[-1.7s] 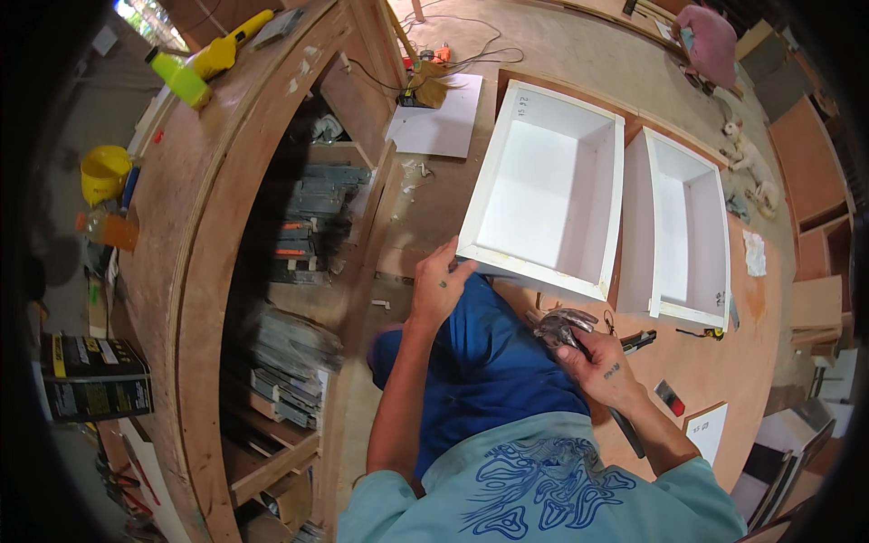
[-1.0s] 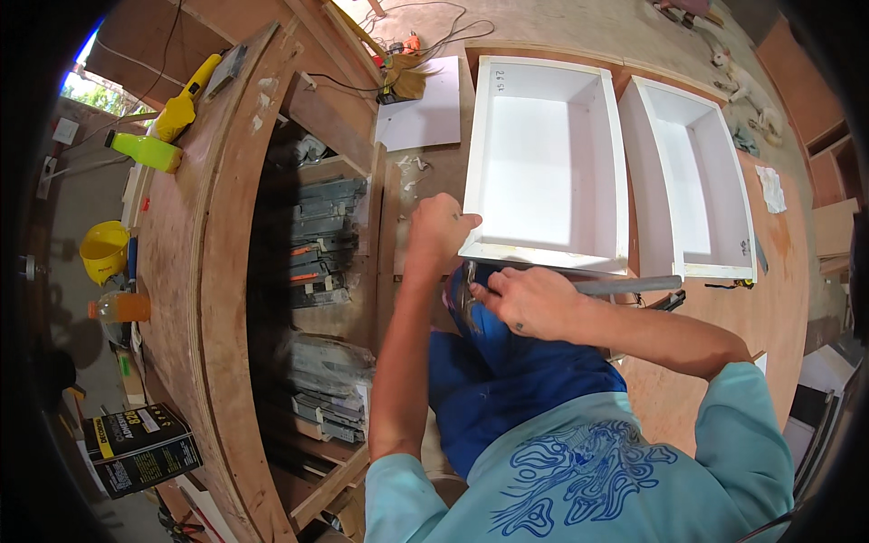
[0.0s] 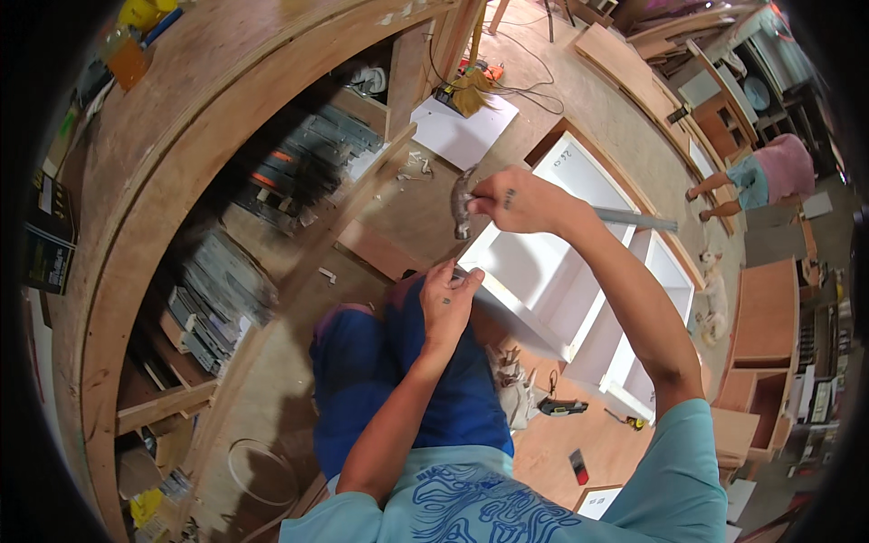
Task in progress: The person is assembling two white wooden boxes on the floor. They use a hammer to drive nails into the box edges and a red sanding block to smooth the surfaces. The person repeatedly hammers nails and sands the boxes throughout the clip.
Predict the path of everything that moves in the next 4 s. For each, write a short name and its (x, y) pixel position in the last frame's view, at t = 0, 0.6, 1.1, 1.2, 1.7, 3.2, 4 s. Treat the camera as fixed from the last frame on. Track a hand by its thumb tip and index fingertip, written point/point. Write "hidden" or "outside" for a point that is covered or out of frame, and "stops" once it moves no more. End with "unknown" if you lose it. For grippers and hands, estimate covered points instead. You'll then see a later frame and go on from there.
claw hammer with gray handle: (550, 210) (540, 183) (587, 395) (562, 421) (546, 494) (572, 482) (572, 482)
left hand: (478, 272)/(453, 261) (476, 275)/(454, 259) (446, 229)/(443, 238) (434, 227)/(433, 237) (454, 247)/(447, 250) (535, 352)/(554, 348) (537, 353)/(540, 340)
right hand: (474, 211)/(491, 210) (478, 232)/(486, 227) (549, 386)/(557, 389) (548, 413)/(546, 423) (539, 459)/(532, 465) (513, 432)/(531, 417) (533, 369)/(549, 353)

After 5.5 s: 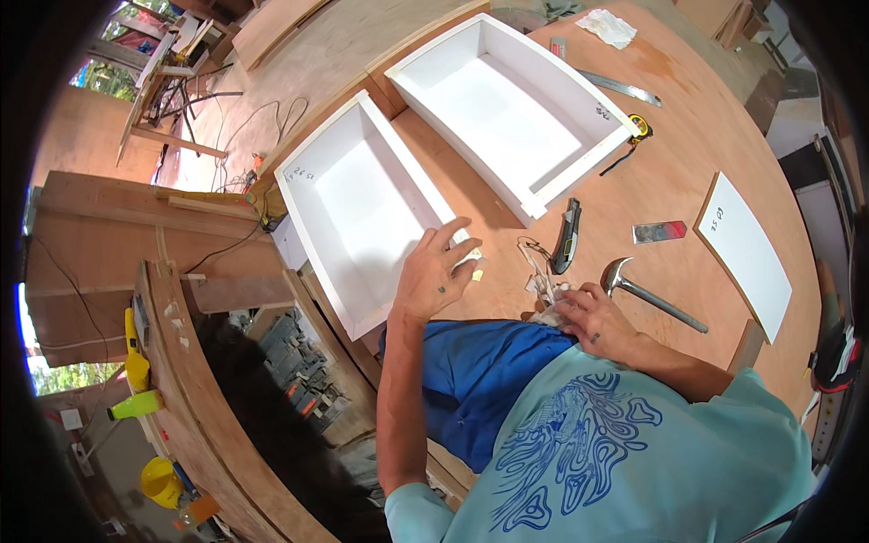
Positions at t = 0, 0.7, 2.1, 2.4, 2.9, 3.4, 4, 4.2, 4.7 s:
left hand: (475, 265)/(481, 247) (484, 265)/(484, 258) (462, 404)/(469, 403) (479, 389)/(481, 387) (461, 389)/(458, 391) (417, 431)/(408, 434) (424, 436)/(423, 435) (429, 422)/(424, 423) (433, 421)/(423, 419)
right hand: (571, 329)/(560, 309) (571, 310)/(563, 295) (416, 300)/(415, 297) (423, 296)/(421, 291) (440, 292)/(425, 268) (451, 287)/(420, 257) (452, 309)/(412, 275) (449, 310)/(409, 275) (448, 298)/(421, 274)

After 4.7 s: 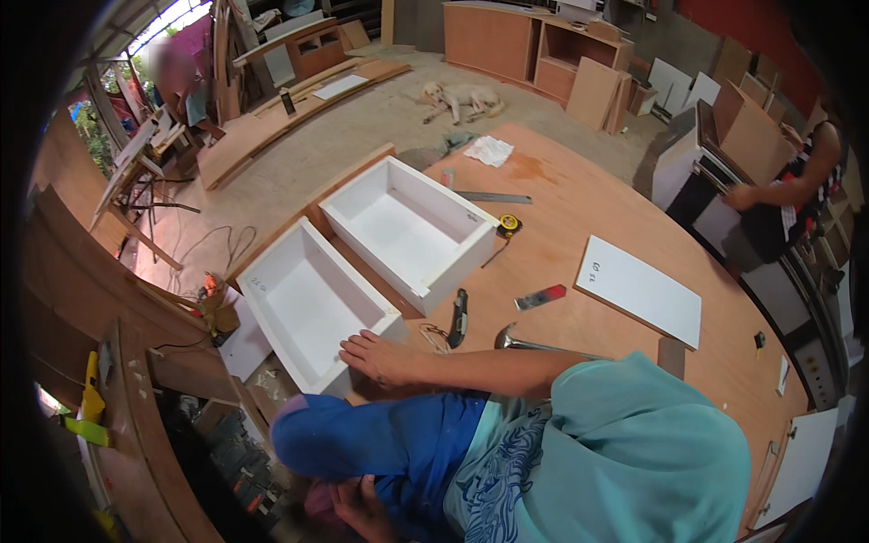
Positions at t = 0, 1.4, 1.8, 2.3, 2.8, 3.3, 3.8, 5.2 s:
flat red and steel blade: (540, 297) (540, 297) (540, 297) hidden hidden hidden hidden (501, 284)
left hand: (364, 479)/(355, 481) (318, 416)/(314, 417) (351, 360)/(348, 349) (433, 336)/(429, 334) (415, 312)/(410, 303) (415, 313)/(417, 287) (417, 289)/(419, 288) (493, 314)/(468, 292)
right hand: (365, 375)/(342, 355) (442, 385)/(427, 375) (563, 342)/(566, 332) (567, 351)/(571, 336) (560, 346)/(563, 332) (570, 361)/(574, 347) (592, 363)/(594, 352) (513, 268)/(513, 262)

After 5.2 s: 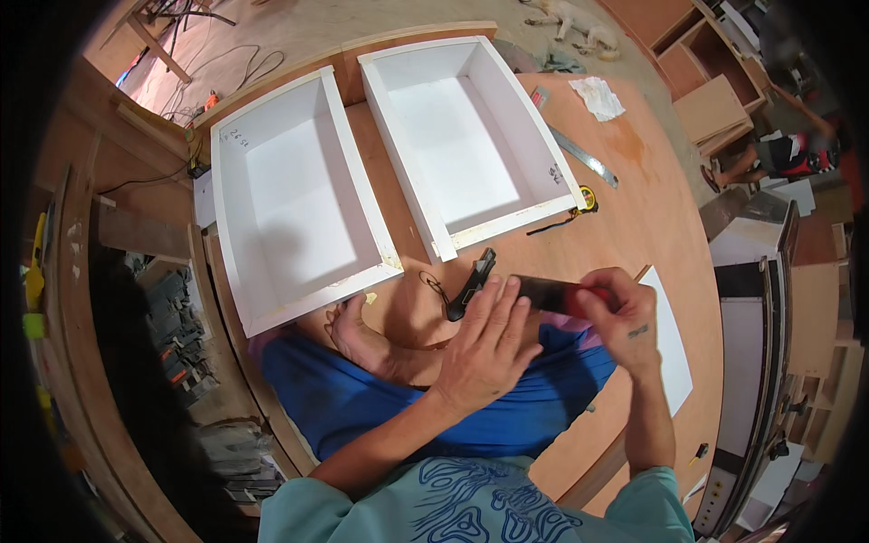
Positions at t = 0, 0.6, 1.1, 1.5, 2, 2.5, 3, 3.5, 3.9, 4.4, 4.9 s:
flat red and steel blade: (554, 296) (379, 245) (414, 200) (418, 200) (432, 194) (431, 191) (434, 190) (432, 190) (435, 192) (431, 196) (423, 206)
left hand: (524, 334)/(513, 293) (407, 253)/(409, 249) (431, 224)/(420, 236) (434, 225)/(421, 243) (438, 221)/(424, 239) (437, 221)/(421, 241) (438, 221)/(419, 250) (437, 223)/(419, 246) (436, 222)/(418, 240) (438, 233)/(425, 238) (430, 239)/(415, 240)
right hand: (583, 294)/(586, 284) (498, 201)/(496, 189) (467, 226)/(457, 217) (467, 227)/(457, 218) (464, 200)/(451, 190) (443, 170)/(418, 139) (439, 168)/(419, 147) (441, 168)/(423, 152) (431, 185)/(414, 156) (432, 203)/(424, 183) (427, 223)/(418, 193)

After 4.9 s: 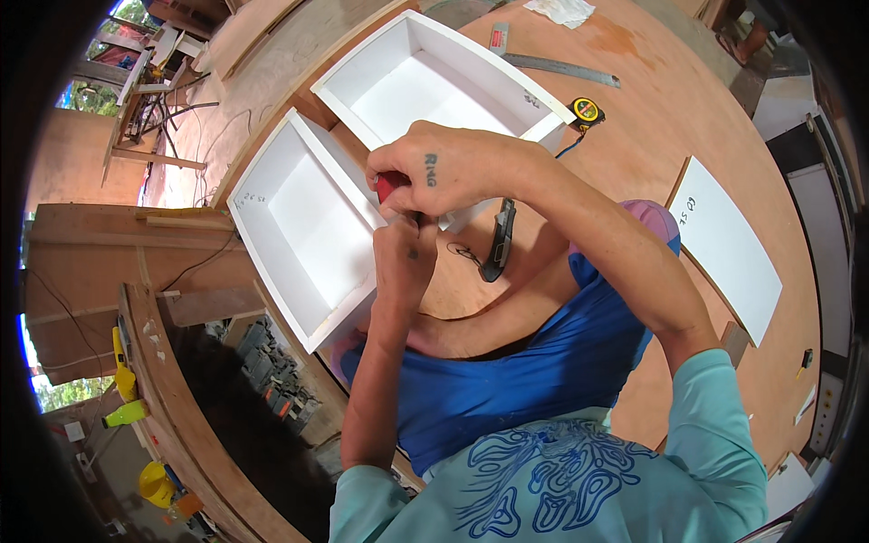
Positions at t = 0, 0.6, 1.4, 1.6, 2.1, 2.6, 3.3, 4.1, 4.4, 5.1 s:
claw hammer with gray handle: hidden hidden hidden hidden hidden hidden (661, 332) (661, 332) (661, 332) (672, 388)
flat red and steel blade: (395, 191) (398, 207) (409, 266) (418, 266) (438, 268) (423, 273) (399, 207) (393, 198) (396, 199) (402, 213)
left hand: (430, 214)/(421, 221) (427, 218)/(419, 252) (432, 248)/(428, 223) (435, 253)/(430, 223) (441, 255)/(433, 233) (440, 256)/(430, 223) (425, 212)/(418, 256) (422, 206)/(413, 240) (424, 206)/(417, 241) (429, 217)/(421, 256)
right hand: (392, 207)/(384, 183) (555, 199)/(551, 160) (498, 322)/(483, 288) (498, 317)/(501, 311) (500, 320)/(500, 310) (500, 318)/(499, 311) (676, 308)/(683, 289) (625, 326)/(632, 301) (637, 333)/(640, 324) (676, 361)/(667, 389)

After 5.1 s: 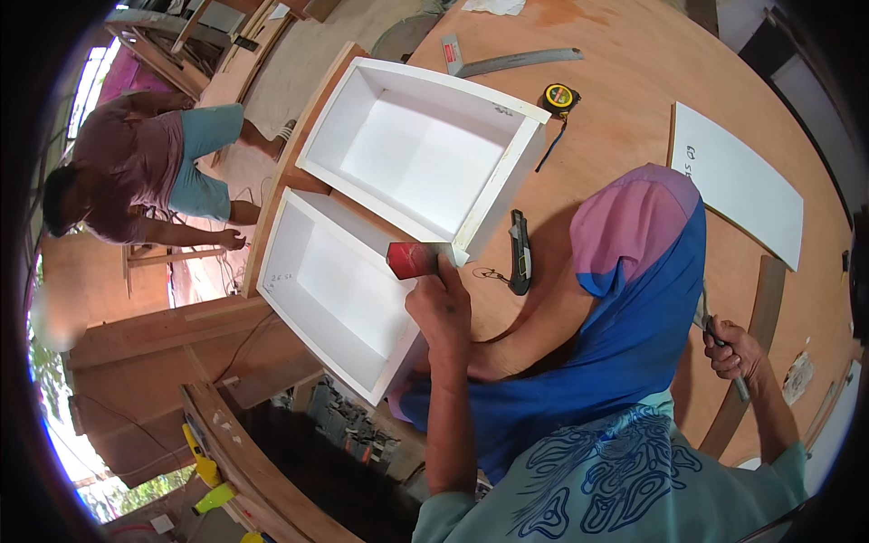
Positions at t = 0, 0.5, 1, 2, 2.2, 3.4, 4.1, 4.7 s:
claw hammer with gray handle: (720, 342) (772, 238) (673, 173) (645, 176) (626, 209) (502, 252) (424, 213) (425, 215)
flat red and steel blade: (418, 259) (420, 265) (432, 309) (428, 270) (426, 260) (427, 255) (443, 250) (454, 253)
left hand: (444, 255)/(449, 293) (443, 260)/(450, 297) (451, 281)/(446, 272) (450, 267)/(453, 293) (449, 257)/(451, 290) (449, 254)/(450, 272) (453, 255)/(438, 243) (456, 252)/(450, 254)
right hand: (717, 315)/(714, 346) (774, 298)/(764, 313) (688, 217)/(685, 222) (655, 139)/(611, 149) (631, 216)/(598, 216) (543, 290)/(481, 238) (535, 236)/(384, 213) (418, 256)/(421, 218)

